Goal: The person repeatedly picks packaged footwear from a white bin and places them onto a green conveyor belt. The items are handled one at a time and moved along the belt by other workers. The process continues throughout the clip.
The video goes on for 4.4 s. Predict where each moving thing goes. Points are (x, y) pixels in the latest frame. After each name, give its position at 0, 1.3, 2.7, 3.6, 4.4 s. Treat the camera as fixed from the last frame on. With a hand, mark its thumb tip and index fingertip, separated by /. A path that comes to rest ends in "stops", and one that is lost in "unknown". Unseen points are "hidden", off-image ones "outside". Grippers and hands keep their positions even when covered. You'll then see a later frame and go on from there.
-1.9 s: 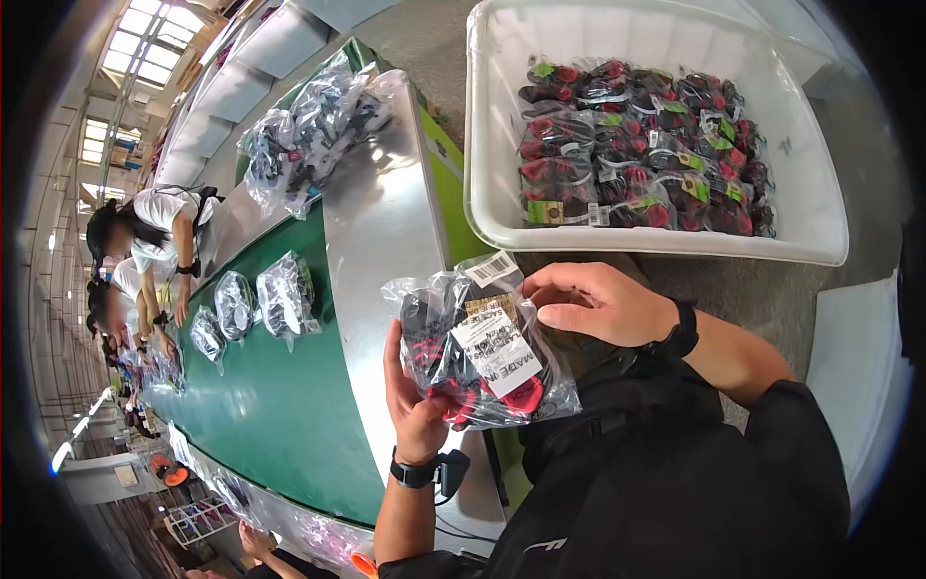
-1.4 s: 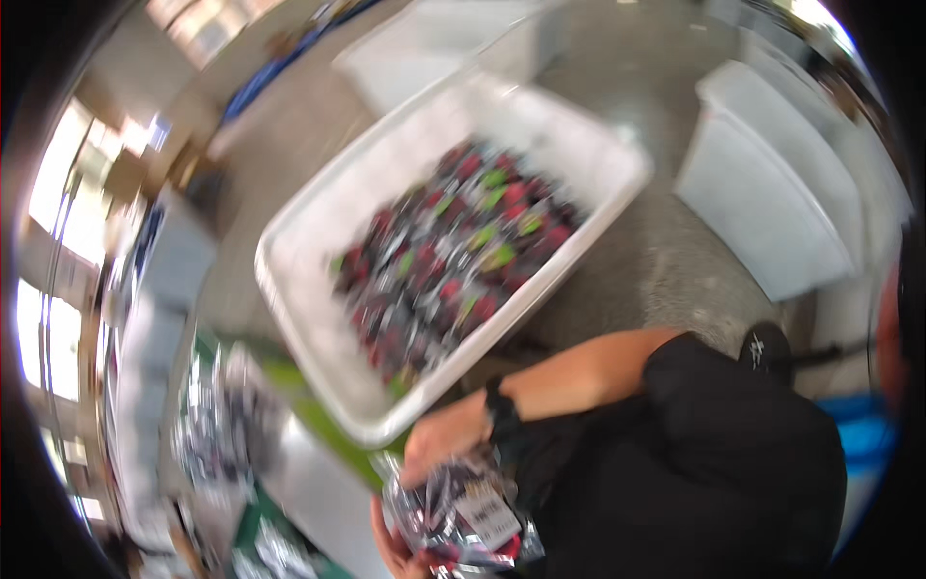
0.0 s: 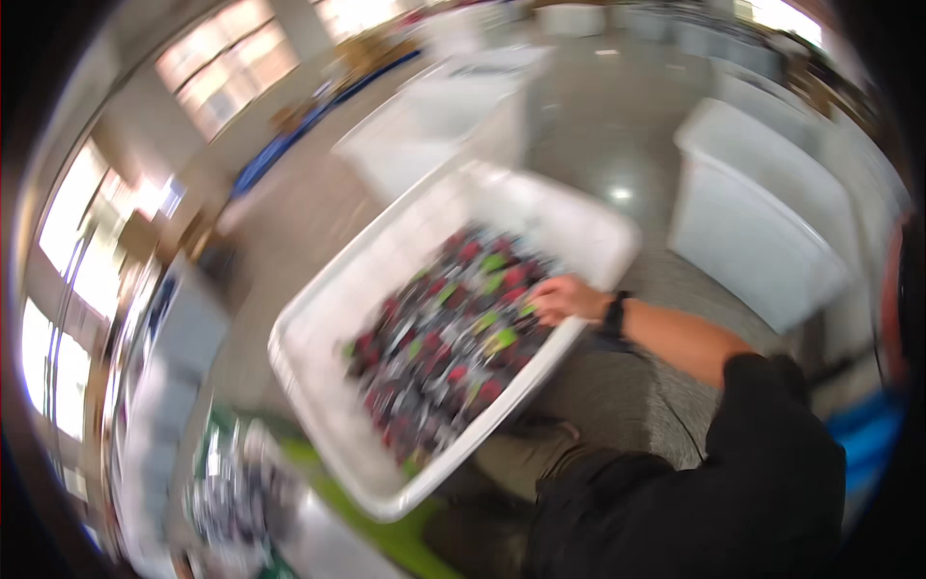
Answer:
bagged pair of black and red shoes: hidden outside (530, 461) hidden hidden
left hand: outside/(372, 575) outside (425, 547)/(400, 521) outside/(379, 575) outside
right hand: (535, 303)/(531, 305) (512, 403)/(508, 403) (507, 433)/(495, 431) (552, 297)/(546, 302) (533, 380)/(529, 378)

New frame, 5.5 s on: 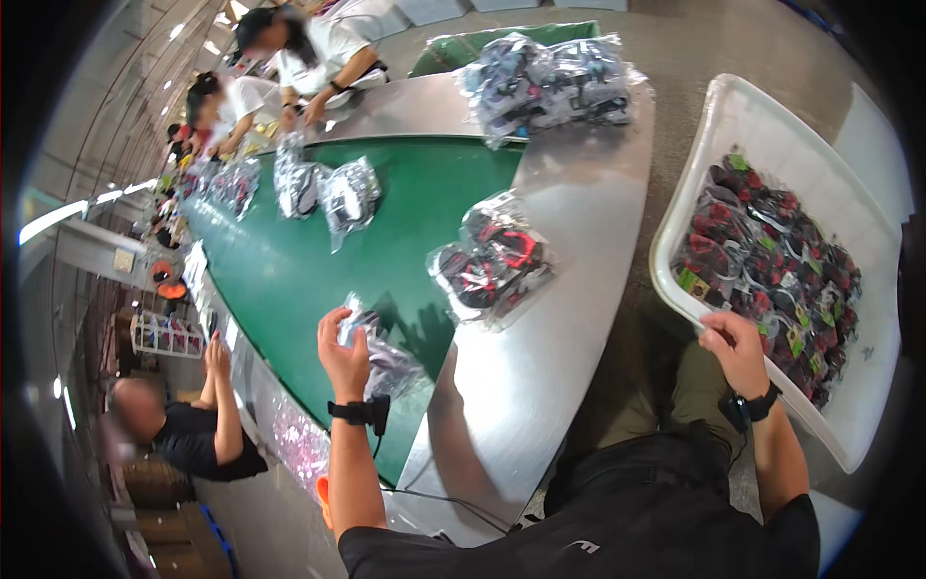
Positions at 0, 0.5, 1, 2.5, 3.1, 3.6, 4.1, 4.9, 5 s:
bagged pair of black and red shoes: (492, 265) (488, 262) (510, 304) (663, 389) hidden hidden hidden hidden hidden
bagged pair of black and red shoes: (380, 355) (384, 362) (385, 360) hidden hidden (532, 329) (546, 317) stops
bagged pair of black and red shoes: (350, 197) (350, 197) (350, 197) (350, 197) (350, 197) (350, 197) (350, 197) (415, 252) (427, 266)
left hand: (358, 331)/(347, 315) (359, 352)/(344, 340) (375, 379)/(336, 357) (600, 300)/(604, 274) (663, 302)/(663, 271) (490, 325)/(485, 298) (400, 241)/(383, 238) (387, 280)/(373, 264) (382, 287)/(374, 272)
right hand: (709, 334)/(705, 323) (516, 246)/(531, 220) (552, 301)/(554, 270) (706, 373)/(697, 352) unknown

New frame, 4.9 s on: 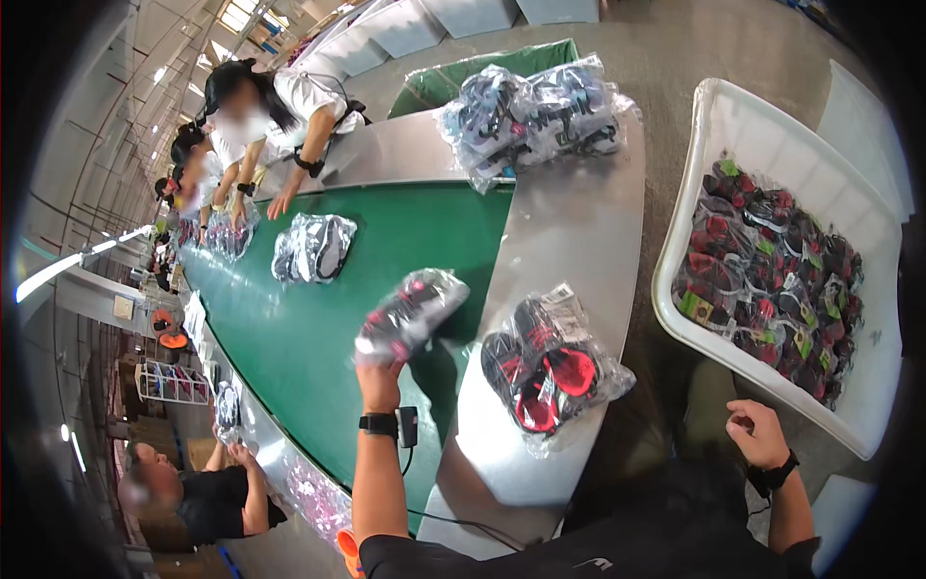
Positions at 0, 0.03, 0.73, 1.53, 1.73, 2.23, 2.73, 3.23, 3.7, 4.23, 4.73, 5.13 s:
bagged pair of black and red shoes: (550, 369) (550, 369) (550, 369) (550, 369) (550, 369) (550, 369) (550, 369) (550, 369) (550, 369) (560, 359) (649, 449) (735, 325)
bagged pair of black and red shoes: (411, 316) (425, 330) (435, 381) (744, 495) (813, 550) hidden hidden hidden hidden hidden hidden hidden
left hand: (387, 337)/(371, 320) (382, 345)/(373, 328) (397, 386)/(385, 338) (570, 480)/(570, 387) (639, 479)/(673, 412) (704, 375)/(721, 331) (625, 330)/(628, 291) (513, 307)/(506, 280) (457, 373)/(439, 354) (542, 382)/(502, 342) (643, 460)/(637, 392) (605, 427)/(606, 393)
right hand: (734, 427)/(734, 409) (733, 428)/(733, 410) (721, 435)/(720, 412) (736, 404)/(708, 393) (700, 462)/(683, 437) unknown

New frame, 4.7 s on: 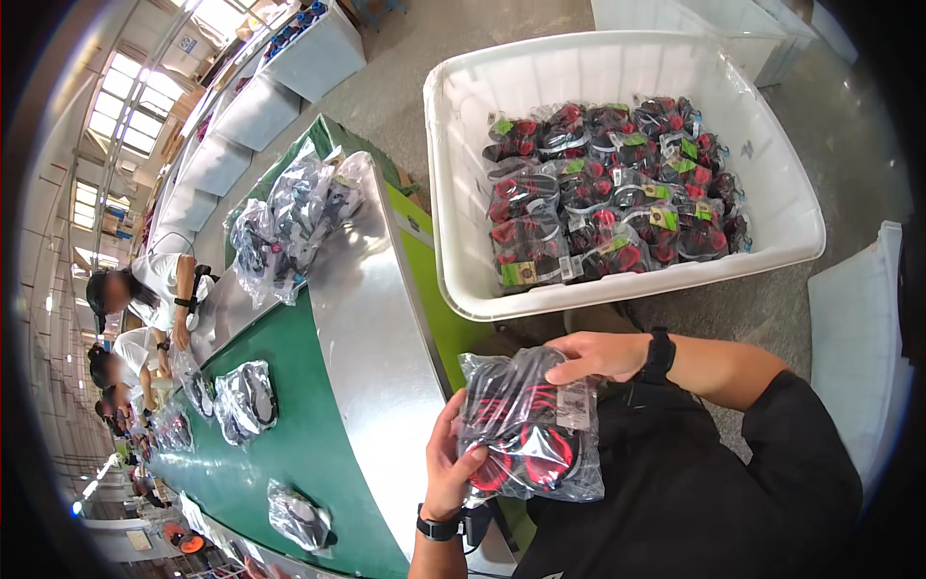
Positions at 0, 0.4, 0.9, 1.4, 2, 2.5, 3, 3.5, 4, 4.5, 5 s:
bagged pair of black and red shoes: (530, 424) (557, 264) (508, 147) stops
bagged pair of black and red shoes: (298, 515) (298, 515) (298, 515) (298, 515) (323, 481) (363, 478) (413, 440) (498, 395) (572, 257) (640, 190) (618, 151)
left hand: (487, 448)/(463, 392) (455, 434)/(446, 405) (386, 498)/(379, 481) (323, 511)/(305, 515) (352, 498)/(327, 505) (372, 502)/(348, 498) (413, 481)/(371, 450) (463, 444)/(424, 397) (424, 423)/(417, 402) (430, 432)/(420, 414) (431, 435)/(423, 421)
right hand: (543, 373)/(526, 373) (585, 201)/(573, 210) (549, 159)/(558, 166) (581, 259)/(577, 252) (577, 261)/(575, 256) (574, 266)/(571, 261) (535, 339)/(525, 328) (530, 384)/(513, 326) (615, 236)/(601, 231) (676, 176)/(662, 184) (654, 144)/(639, 153)

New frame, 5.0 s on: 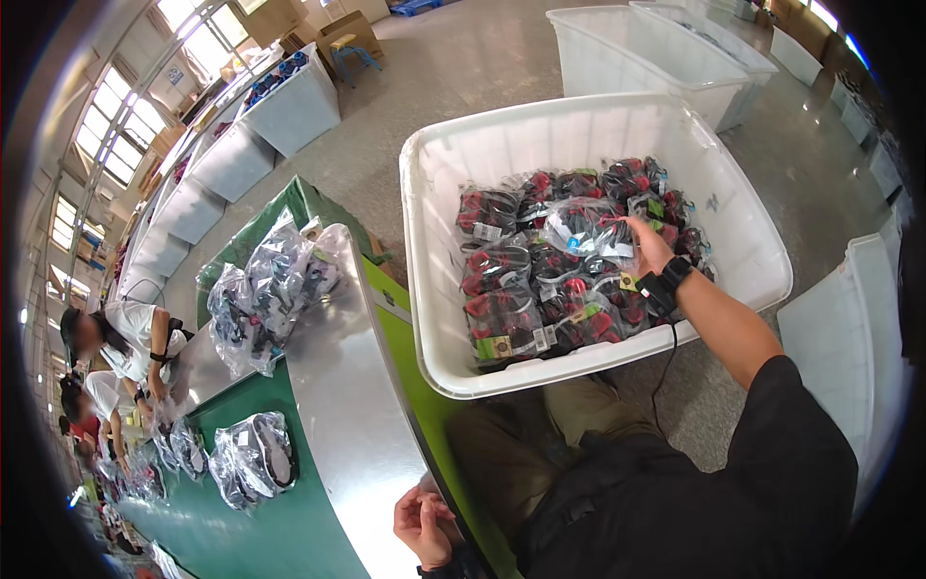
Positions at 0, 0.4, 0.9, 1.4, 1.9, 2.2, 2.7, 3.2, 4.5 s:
bagged pair of black and red shoes: (590, 229) (551, 198) (469, 188) stops
bagged pair of black and red shoes: (268, 452) (268, 452) (268, 452) (268, 452) (268, 452) (268, 452) (268, 452) (307, 461) (554, 282)
left hand: (424, 501)/(416, 488) (435, 512)/(429, 507) (447, 523)/(439, 511) (441, 493)/(432, 482) (441, 492)/(433, 482) (455, 503)/(446, 495) (289, 459)/(266, 459) (328, 484)/(284, 484) (389, 464)/(395, 449)
right hand: (623, 217)/(610, 226) (581, 180)/(567, 193) (485, 199)/(494, 178) (475, 210)/(481, 189) (483, 229)/(500, 209) (492, 229)/(499, 209) (558, 254)/(552, 248) (529, 360)/(509, 336) (572, 246)/(582, 267)

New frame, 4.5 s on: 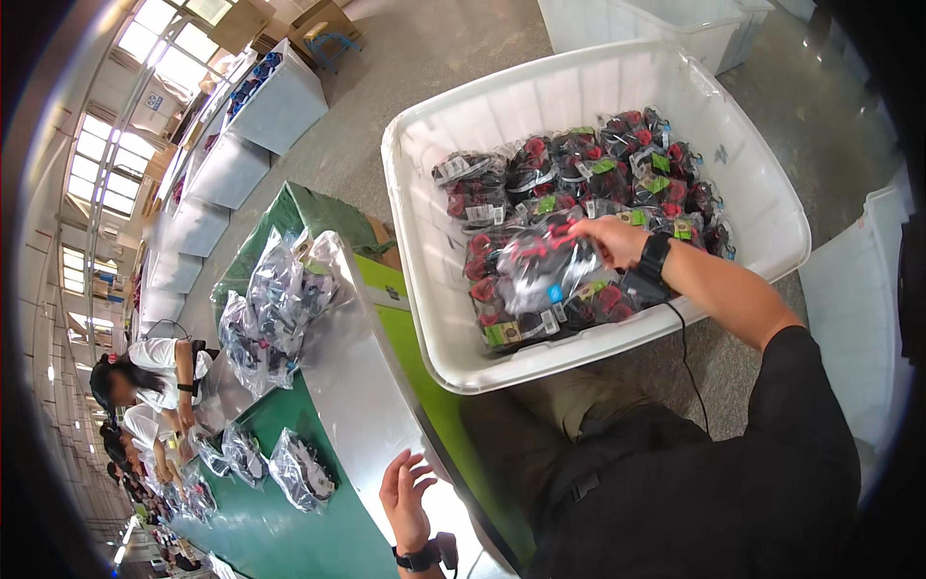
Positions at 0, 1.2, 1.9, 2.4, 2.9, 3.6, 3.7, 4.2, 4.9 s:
bagged pair of black and red shoes: (553, 265) (520, 164) stops
bagged pair of black and red shoes: (301, 470) (326, 461) (408, 493) (404, 492) (426, 479) (451, 465) stops
left hand: (401, 469)/(406, 452) (308, 468)/(318, 468) (370, 535)/(373, 520) (420, 517)/(385, 507) (479, 500)/(413, 497) (500, 487)/(422, 482) (499, 487)/(423, 482) (493, 485)/(419, 478) (476, 491)/(414, 476)
right hand: (569, 223)/(582, 244) (609, 269)/(600, 259) (500, 394)/(488, 380) (433, 484)/(424, 459) (425, 478)/(397, 435) (454, 427)/(428, 410) (458, 425)/(429, 407) (456, 421)/(431, 403) (452, 427)/(437, 400)

